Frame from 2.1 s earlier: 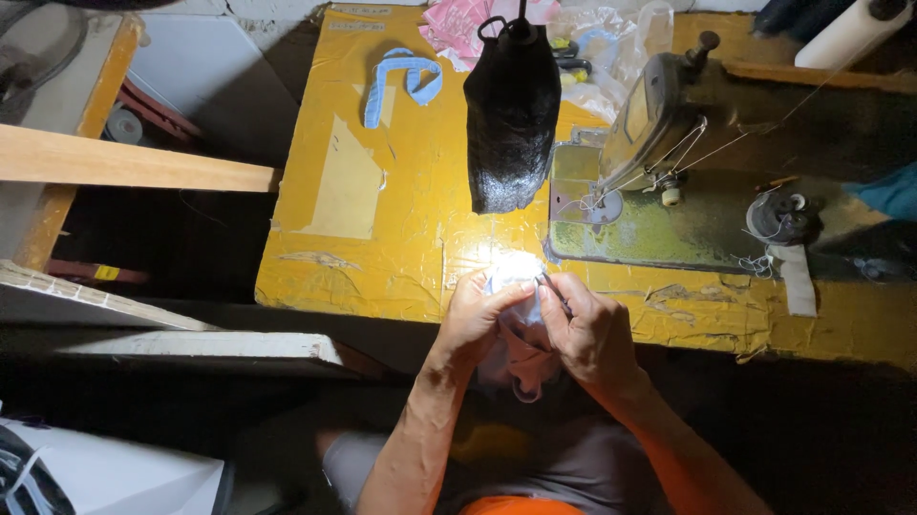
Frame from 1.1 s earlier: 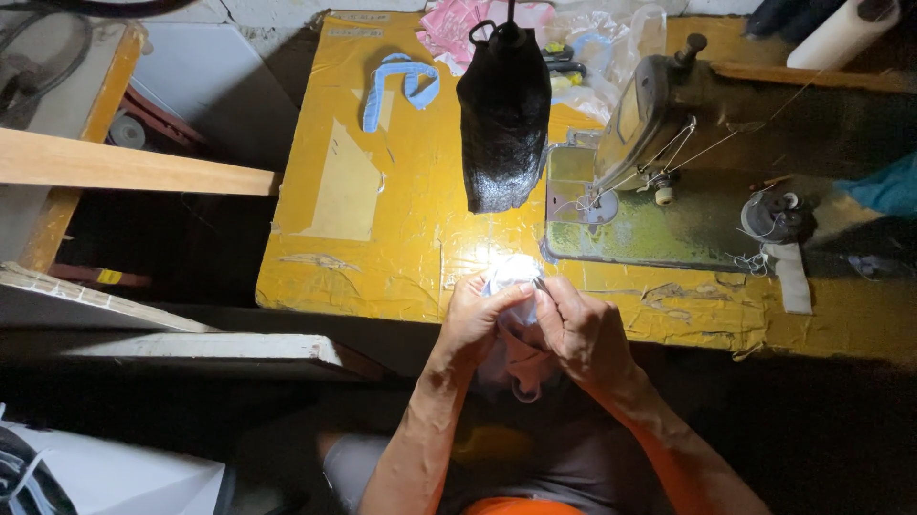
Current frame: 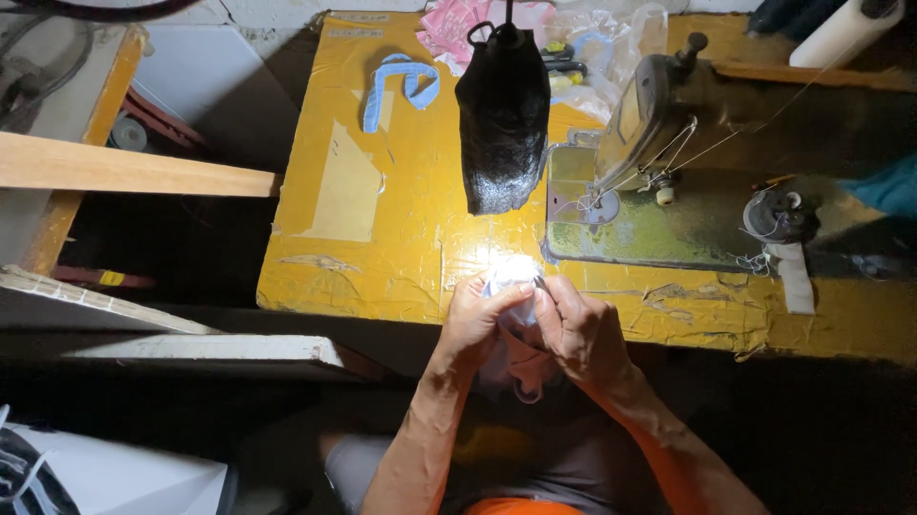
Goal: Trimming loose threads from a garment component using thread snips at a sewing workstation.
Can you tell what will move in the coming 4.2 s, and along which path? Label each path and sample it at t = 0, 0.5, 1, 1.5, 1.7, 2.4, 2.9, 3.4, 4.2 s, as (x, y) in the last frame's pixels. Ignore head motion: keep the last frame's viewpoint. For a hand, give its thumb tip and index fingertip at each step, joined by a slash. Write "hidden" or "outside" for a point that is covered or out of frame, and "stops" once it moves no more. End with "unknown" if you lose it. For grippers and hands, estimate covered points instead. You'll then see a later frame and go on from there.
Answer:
thread snips with blue handle: (545, 288) (543, 286) (555, 293) (559, 288) (550, 293) (554, 293) (572, 283) (573, 295) (558, 310)
left hand: (531, 284)/(521, 281) (532, 285)/(524, 280) (529, 284)/(523, 278) (530, 282)/(524, 278) (530, 284)/(524, 280) (529, 286)/(523, 279) (533, 285)/(526, 278) (504, 330)/(515, 344) (516, 299)/(519, 301)
right hand: (543, 292)/(543, 301) (541, 292)/(542, 303) (548, 292)/(552, 304) (554, 288)/(555, 299) (544, 295)/(549, 305) (546, 292)/(549, 304) (530, 283)/(532, 272) (553, 288)/(552, 286) (545, 309)/(549, 321)

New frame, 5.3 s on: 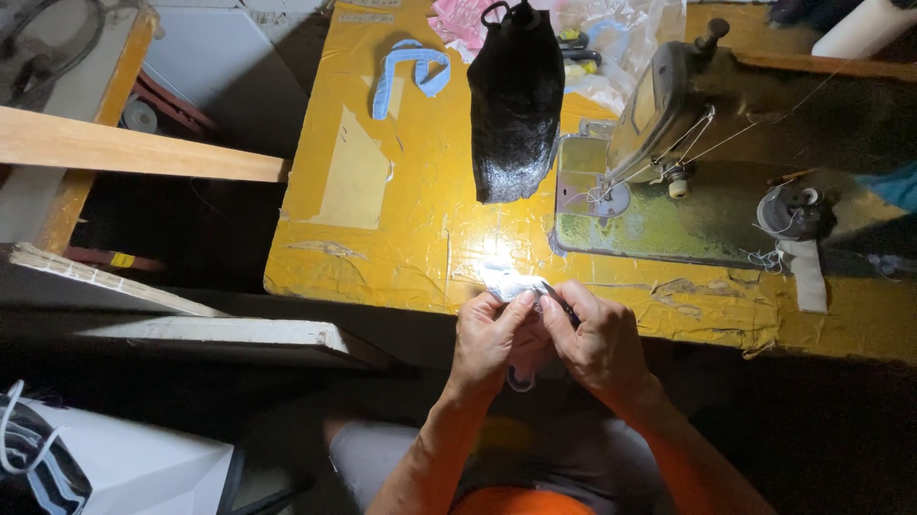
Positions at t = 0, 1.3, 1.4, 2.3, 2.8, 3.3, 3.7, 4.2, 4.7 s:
thread snips with blue handle: (560, 300) (593, 293) (586, 291) (589, 284) (588, 274) (579, 266) (585, 299) (575, 302) (574, 307)
left hand: (530, 292)/(531, 292) (525, 297)/(532, 299) (529, 294)/(536, 297) (543, 303)/(551, 300) (538, 301)/(542, 301) (514, 293)/(527, 299) (499, 279)/(511, 284) (526, 292)/(528, 289) (532, 291)/(534, 290)
right hand: (549, 302)/(554, 312) (562, 296)/(564, 282) (553, 294)/(554, 273) (558, 294)/(555, 273) (559, 284)/(557, 290) (541, 268)/(541, 278) (545, 312)/(551, 330) (544, 302)/(545, 303) (558, 305)/(556, 313)

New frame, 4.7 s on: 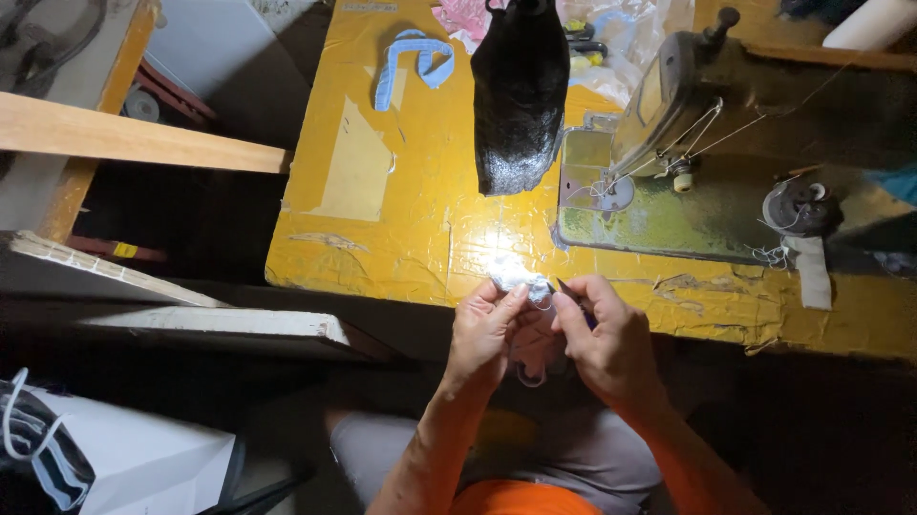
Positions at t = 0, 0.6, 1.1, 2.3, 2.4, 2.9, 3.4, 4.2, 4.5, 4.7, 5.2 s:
pale lavender fabric garment piece: (527, 318) (528, 319) (537, 312) (502, 316) (507, 313) (546, 308) (547, 304) (550, 304) (549, 305) (559, 301) (546, 302)
thread snips with blue handle: (576, 300) (564, 301) (590, 283) (601, 305) (592, 310) (583, 287) (573, 261) (574, 259) (573, 259) (605, 223) (573, 262)
left hand: (533, 285)/(536, 283) (528, 287)/(530, 285) (533, 288)/(533, 291) (466, 265)/(470, 261) (480, 263)/(484, 264) (506, 241)/(496, 242) (536, 244)/(530, 245) (541, 244)/(536, 243) (545, 241)/(541, 242) (552, 247)/(548, 249) (537, 248)/(533, 247)
right hand: (559, 298)/(558, 306) (549, 298)/(549, 307) (585, 279)/(579, 290) (582, 294)/(580, 303) (563, 302)/(562, 302) (605, 258)/(603, 265) (558, 264)/(554, 272) (558, 255)/(554, 262) (559, 248)/(553, 257) (591, 216)/(583, 240) (556, 254)/(552, 262)

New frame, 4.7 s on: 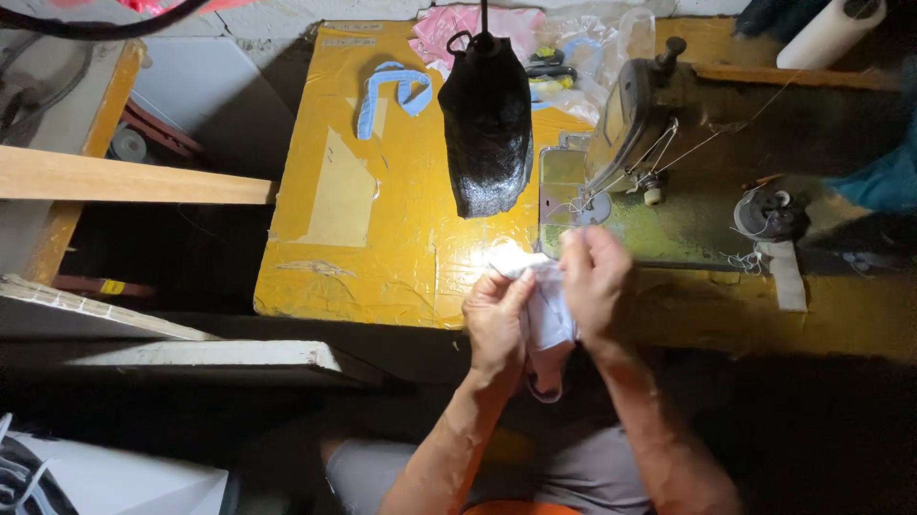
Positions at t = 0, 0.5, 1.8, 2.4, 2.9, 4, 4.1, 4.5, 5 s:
thread snips with blue handle: (582, 240) (553, 280) (555, 279) (555, 278) (585, 256) (553, 285) (555, 285) (555, 275) (558, 284)
right hand: (569, 234)/(562, 258) (536, 273)/(533, 281) (539, 276)/(533, 281) (540, 275)/(532, 280) (567, 252)/(560, 272) (535, 277)/(537, 294) (533, 272)/(539, 297) (545, 268)/(538, 295) (535, 272)/(537, 295)

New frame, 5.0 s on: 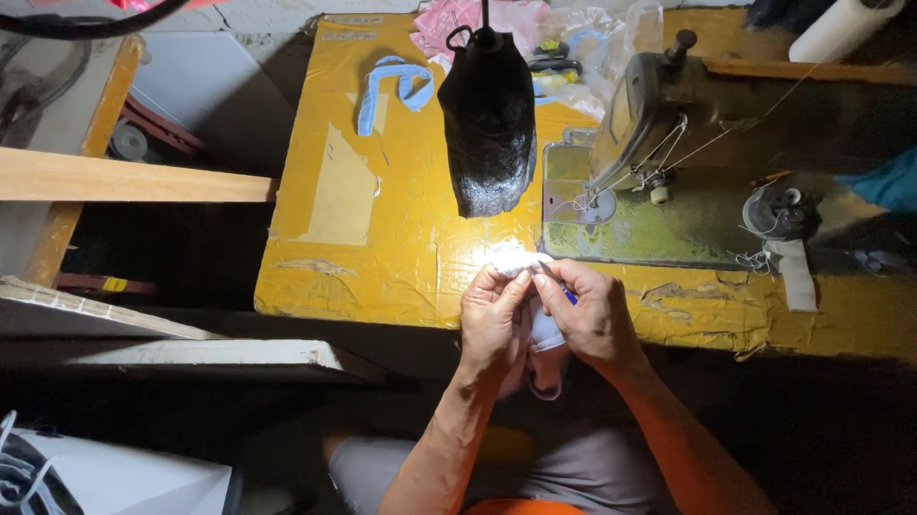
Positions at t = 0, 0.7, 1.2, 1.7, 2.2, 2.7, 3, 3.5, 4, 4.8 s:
thread snips with blue handle: (560, 285) (555, 282) (556, 283) (555, 280) (557, 285) (552, 275) (559, 285) (558, 285) (602, 269) (581, 261)
right hand: (537, 272)/(539, 295) (540, 272)/(538, 296) (538, 273)/(535, 289) (544, 274)/(549, 299) (542, 271)/(548, 297) (542, 268)/(552, 301) (543, 274)/(551, 298) (543, 273)/(550, 298) (581, 254)/(577, 257) (546, 255)/(547, 266)

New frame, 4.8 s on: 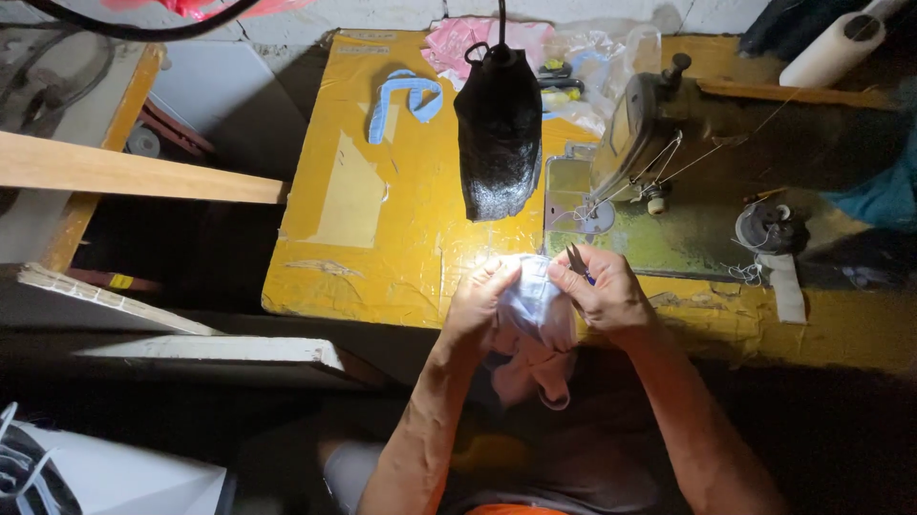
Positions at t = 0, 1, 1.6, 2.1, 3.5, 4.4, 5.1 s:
thread snips with blue handle: (580, 266) (562, 295) (558, 290) (579, 267) (581, 274) (588, 277) (591, 275)
left hand: (517, 265)/(527, 270) (506, 272)/(518, 270) (510, 271)/(522, 266) (535, 287)/(529, 274) (536, 287)/(530, 298) (535, 294)/(528, 298) (535, 283)/(526, 295)
right hand: (547, 259)/(548, 270) (545, 286)/(550, 307) (545, 282)/(544, 303) (563, 264)/(557, 285) (551, 276)/(556, 290) (561, 276)/(568, 282) (561, 272)/(564, 279)

